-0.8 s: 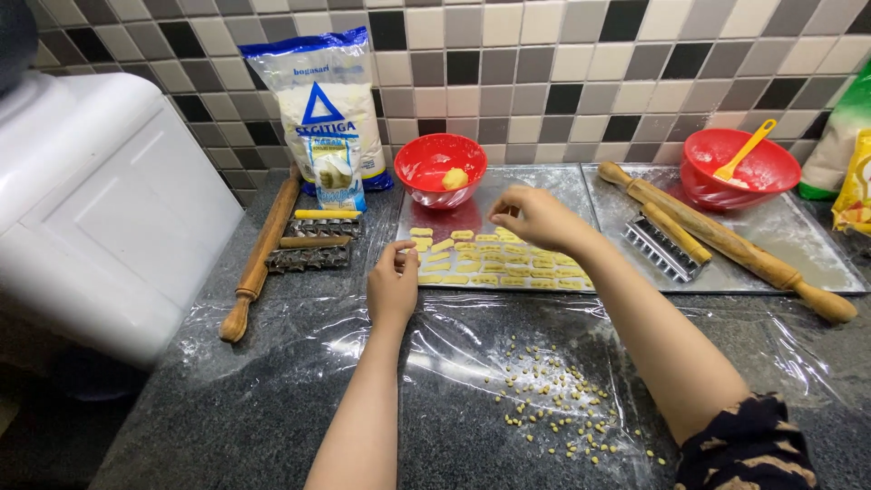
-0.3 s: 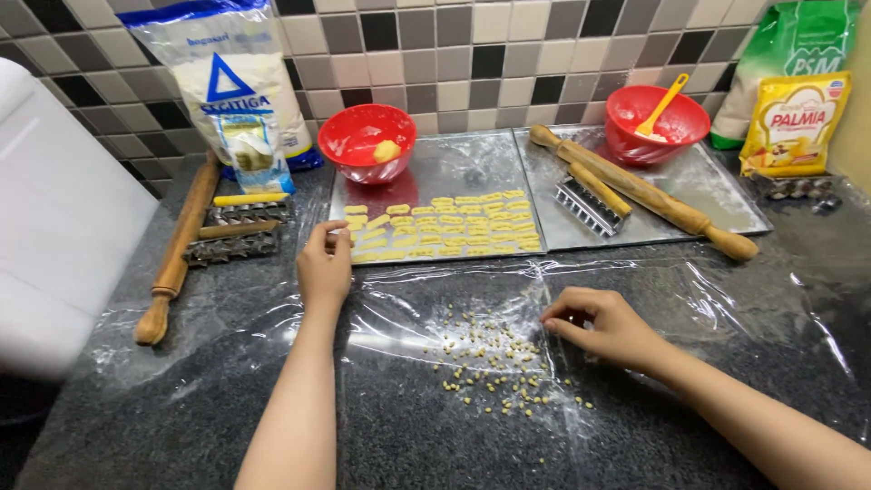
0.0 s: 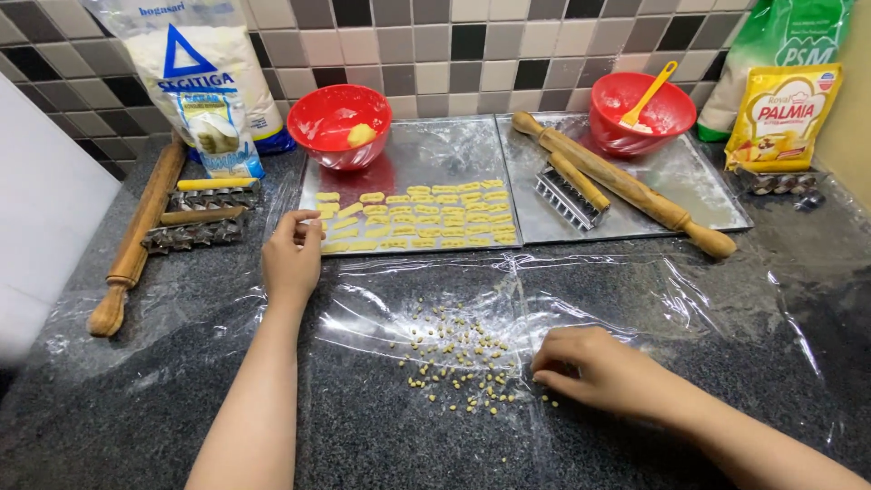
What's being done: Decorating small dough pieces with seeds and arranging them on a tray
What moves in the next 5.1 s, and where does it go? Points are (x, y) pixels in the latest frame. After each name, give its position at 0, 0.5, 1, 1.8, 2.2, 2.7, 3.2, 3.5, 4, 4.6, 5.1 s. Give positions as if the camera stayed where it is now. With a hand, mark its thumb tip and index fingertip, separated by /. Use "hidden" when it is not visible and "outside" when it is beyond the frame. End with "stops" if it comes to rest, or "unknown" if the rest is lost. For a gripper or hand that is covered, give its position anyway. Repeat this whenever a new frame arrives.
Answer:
small yellow seed: (544, 397) (544, 397) (539, 398) (451, 273) hidden hidden hidden hidden hidden hidden hidden
right hand: (535, 377)/(536, 378) (544, 381)/(544, 381) (541, 401)/(547, 402) (456, 280)/(450, 272) (376, 227)/(368, 222) (375, 230)/(369, 226) (380, 228)/(376, 225) (379, 233)/(379, 229) (389, 226)/(384, 230) (395, 206)/(382, 208) (384, 227)/(379, 220)

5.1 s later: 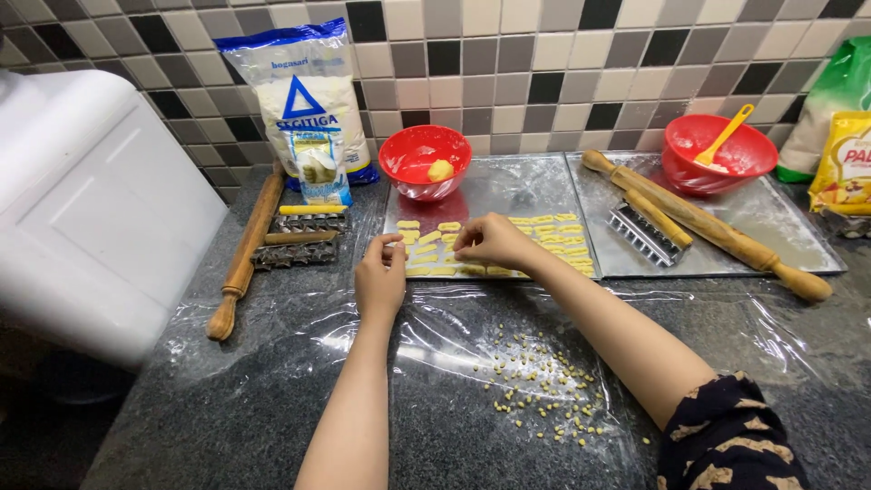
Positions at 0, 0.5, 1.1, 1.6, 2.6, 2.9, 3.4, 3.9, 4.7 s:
small yellow seed: (645, 440) (645, 440) (645, 440) (645, 440) (629, 414) (610, 383) (579, 375) hidden hidden
right hand: (460, 257)/(456, 250) (452, 258)/(454, 256) (457, 254)/(458, 251) (549, 294)/(541, 277) (637, 413)/(631, 411) (619, 379)/(604, 375) (585, 377)/(580, 367) (598, 364)/(584, 356) (584, 374)/(589, 375)

